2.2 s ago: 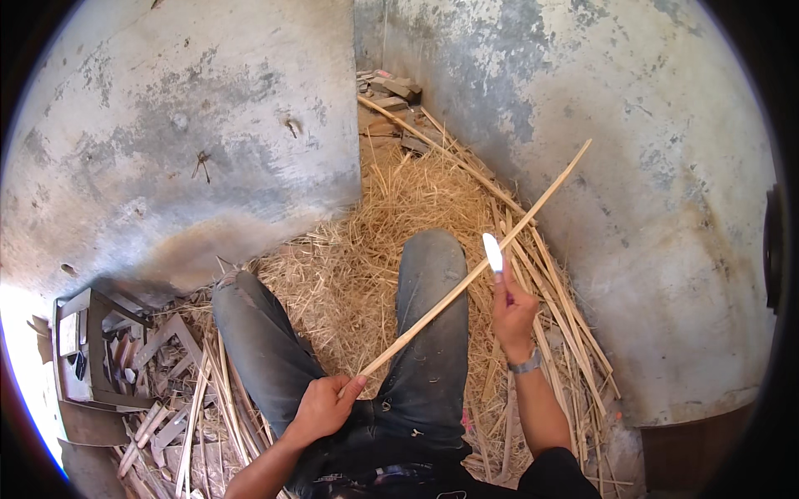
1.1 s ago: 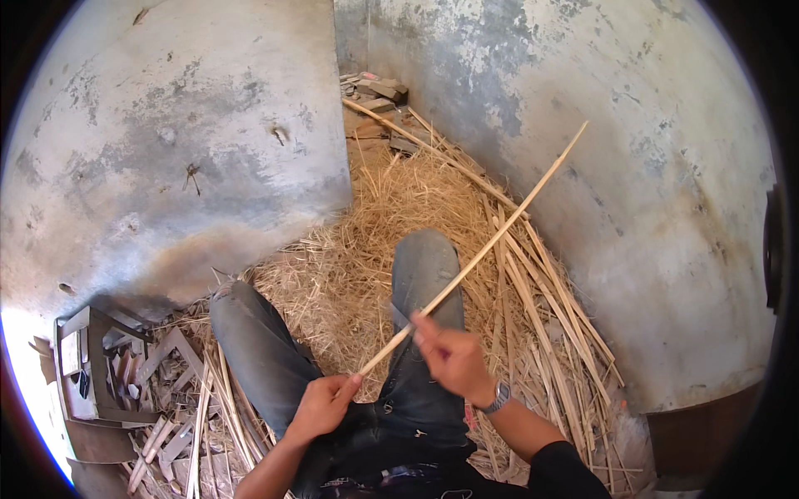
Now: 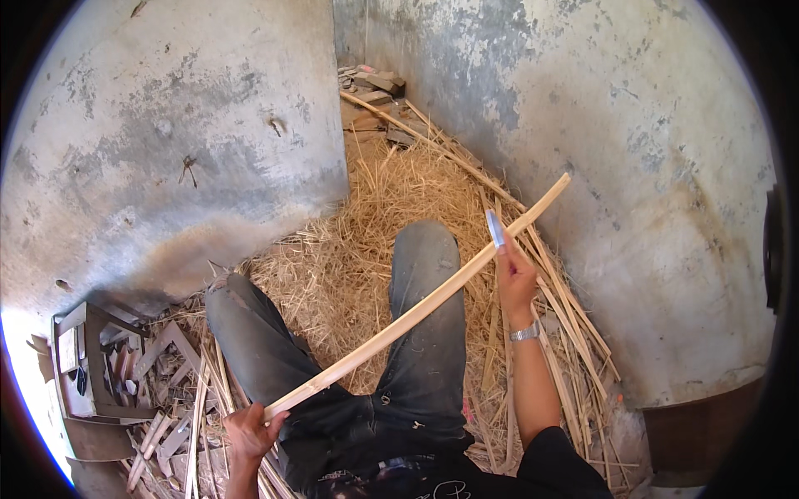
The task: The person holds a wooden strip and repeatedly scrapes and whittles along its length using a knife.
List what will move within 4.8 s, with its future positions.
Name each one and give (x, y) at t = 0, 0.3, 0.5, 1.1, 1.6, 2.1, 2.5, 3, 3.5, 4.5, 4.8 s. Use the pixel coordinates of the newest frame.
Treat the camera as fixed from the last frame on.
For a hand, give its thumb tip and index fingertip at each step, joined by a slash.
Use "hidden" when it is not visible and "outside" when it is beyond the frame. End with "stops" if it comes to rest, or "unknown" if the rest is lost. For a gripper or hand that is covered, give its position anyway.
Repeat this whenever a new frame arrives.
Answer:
long pale wooden strip: (415, 317) (440, 292) (454, 286) (465, 274) (465, 279) (467, 269) (467, 270) (454, 286) (440, 299) (393, 328) (403, 315)
knife with pink handle: (499, 242) (441, 286) (434, 308) (479, 310) (451, 322) (464, 312) (424, 343) (456, 303) (537, 214) (509, 231) (510, 237)
left hand: (289, 414)/(261, 422) (336, 385)/(309, 399) (363, 370)/(335, 384) (375, 380)/(358, 402) (380, 383)/(354, 395) (369, 379)/(356, 404) (372, 387)/(356, 413) (369, 395)/(347, 411) (329, 413)/(309, 422) (296, 419)/(277, 418) (317, 407)/(316, 391)
right hand: (501, 250)/(507, 232) (447, 299)/(446, 277) (436, 324)/(433, 302) (463, 313)/(471, 298) (427, 335)/(440, 336) (460, 324)/(460, 320) (438, 344)/(451, 344) (456, 320)/(471, 324) (544, 216)/(545, 235) (494, 233)/(487, 243) (502, 246)/(489, 251)

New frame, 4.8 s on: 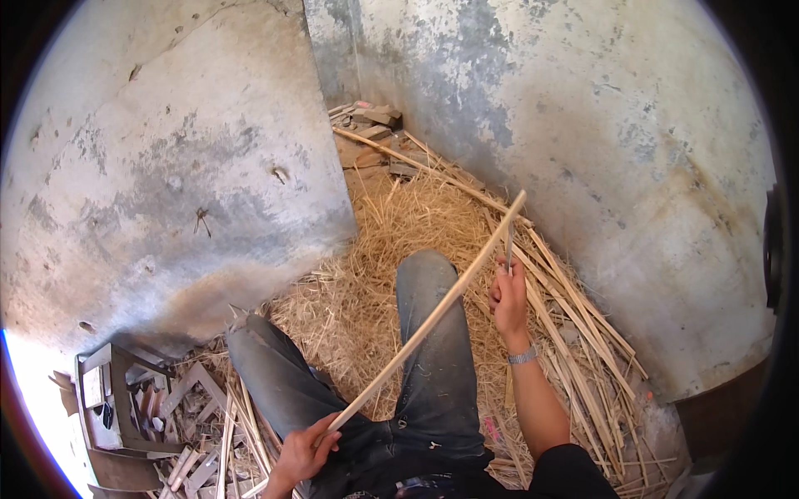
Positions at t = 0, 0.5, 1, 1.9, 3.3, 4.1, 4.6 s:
long pale wooden strip: (413, 342) (441, 317) (452, 295) (443, 301) (442, 283) (441, 283) hidden
knife with pink handle: (509, 256) (486, 255) (443, 283) (449, 280) (450, 271) (473, 240) (444, 267)
left hand: (336, 433)/(335, 419) (376, 404)/(367, 405) (390, 376)/(381, 378) (347, 417)/(335, 419) (388, 366)/(411, 357) (383, 367)/(402, 356) unknown
right hand: (502, 265)/(491, 272) (481, 264)/(482, 247) (467, 293)/(461, 276) (456, 291)/(454, 270) (462, 294)/(457, 280) (474, 253)/(474, 234) (455, 271)/(450, 255)

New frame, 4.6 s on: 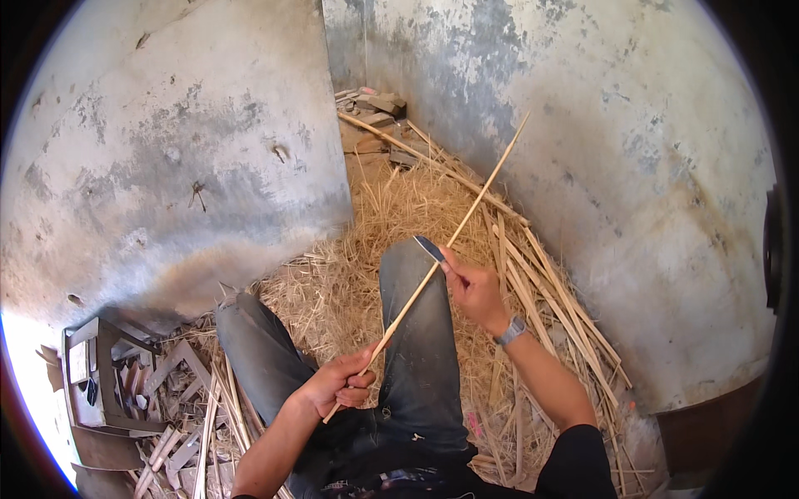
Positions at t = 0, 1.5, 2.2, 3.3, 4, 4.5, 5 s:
long pale wooden strip: hidden (430, 269) (423, 286) (413, 304) (402, 312) (395, 324) (383, 334)
knife with pink handle: (439, 257) (424, 276) (415, 313) (462, 237) (436, 271) (489, 222) (508, 205)
right hand: (451, 262)/(446, 245) (433, 289)/(432, 294) (435, 323)/(403, 309) (471, 264)/(449, 242) (451, 285)/(427, 272) (500, 234)/(477, 212) (509, 225)/(491, 208)

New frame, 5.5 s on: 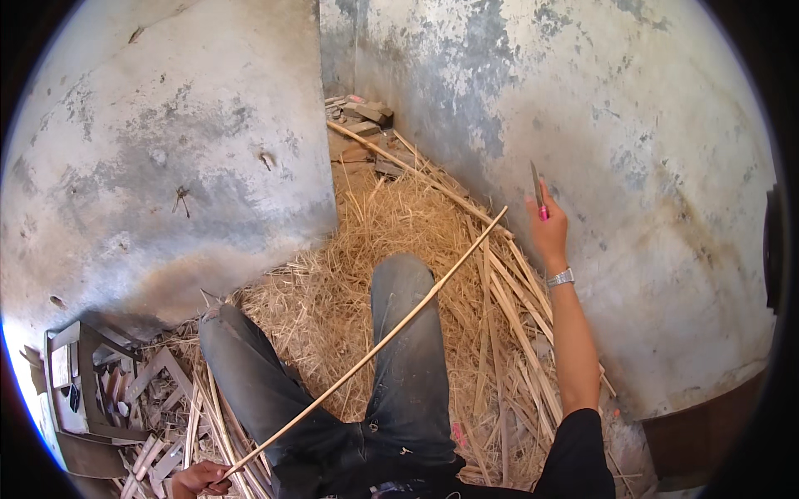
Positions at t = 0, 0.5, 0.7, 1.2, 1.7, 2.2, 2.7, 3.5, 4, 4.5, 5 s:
long pale wooden strip: (371, 353) (372, 356) (378, 353) (407, 332) (440, 303) (430, 307) (435, 294) (426, 305) (426, 299) (426, 302) (438, 285)
knife with pink handle: (539, 196) (506, 232) (496, 238) (483, 264) (473, 294) (498, 237) (443, 291) (482, 230) (510, 213) (488, 233) (464, 248)
left hand: (219, 472)/(236, 474) (221, 474)/(239, 474) (227, 472)/(246, 472) (296, 442)/(309, 433) (352, 399)/(357, 393) (334, 413)/(340, 400) (351, 401)/(358, 391) (327, 406)/(338, 400) (321, 404)/(336, 400) (324, 407)/(337, 403) (355, 384)/(368, 380)
right hand: (529, 200)/(540, 181) (480, 229)/(511, 209) (469, 250)/(506, 224) (454, 276)/(498, 248) (461, 304)/(472, 276) (501, 247)/(508, 226) (447, 304)/(441, 280) (490, 242)/(485, 225) (516, 222)/(511, 206) (494, 244)/(488, 231) (467, 268)/(462, 247)

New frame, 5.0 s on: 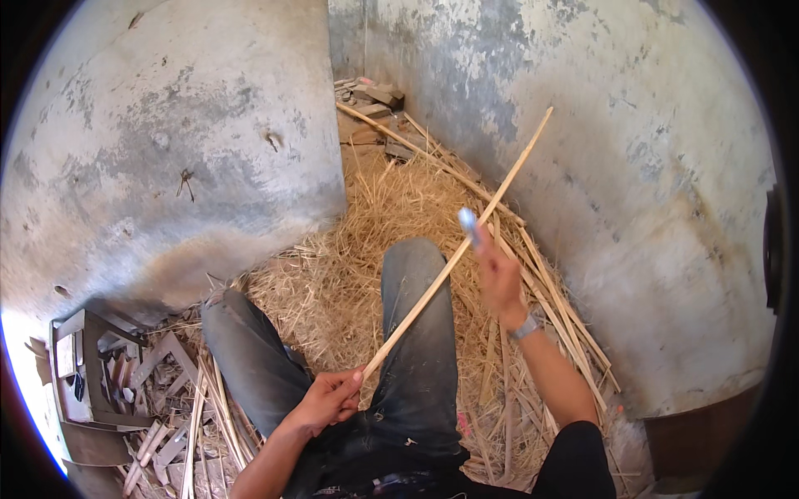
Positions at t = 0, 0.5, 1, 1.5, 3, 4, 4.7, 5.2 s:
long pale wooden strip: (446, 271) (439, 265) (455, 271) (452, 266) (451, 256) (447, 262) (434, 285) (440, 267)
knife with pink handle: (473, 233) (426, 289) (402, 330) (470, 260) (420, 296) (431, 289) (520, 200) (409, 308)
left hand: (359, 373)/(371, 368) (362, 361)/(386, 366) (377, 370)/(381, 355) (381, 366)/(388, 352) (375, 363)/(384, 357) (373, 374)/(378, 360) (340, 399)/(348, 387) (357, 391)/(362, 377)
right hand: (476, 254)/(471, 232) (430, 307)/(415, 283) (430, 333)/(420, 309) (465, 290)/(463, 264) (444, 294)/(435, 273) (459, 292)/(432, 275) (523, 213)/(522, 193) (437, 309)/(420, 288)

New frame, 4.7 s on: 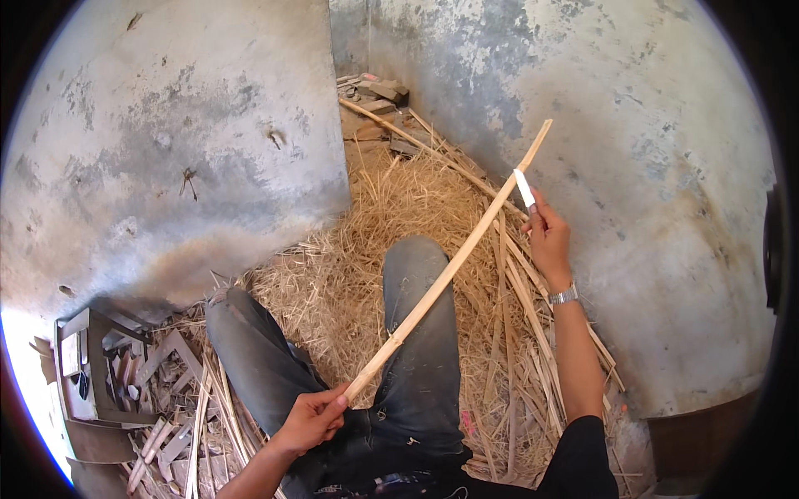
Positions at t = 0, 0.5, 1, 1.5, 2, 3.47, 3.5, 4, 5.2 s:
long pale wooden strip: (441, 283) (447, 266) (454, 259) (450, 257) (457, 257) (454, 262) (455, 262) (459, 260) (455, 254)
knife with pink handle: (528, 198) (415, 307) (437, 296) (414, 316) (452, 258) (406, 348) (421, 335) (433, 333) (412, 334)
left hand: (344, 398)/(353, 386) (361, 389)/(367, 375) (378, 375)/(382, 362) (378, 362)/(398, 362) (389, 366)/(392, 350) (388, 363)/(403, 353) (389, 363)/(403, 352) (394, 370)/(396, 351) (396, 353)/(400, 330)
right hand: (531, 211)/(531, 191) (443, 309)/(426, 288) (453, 308)/(434, 285) (443, 318)/(422, 294) (467, 274)/(457, 249) (428, 350)/(417, 327) (428, 348)/(419, 323) (421, 351)/(435, 304) (424, 340)/(413, 320)

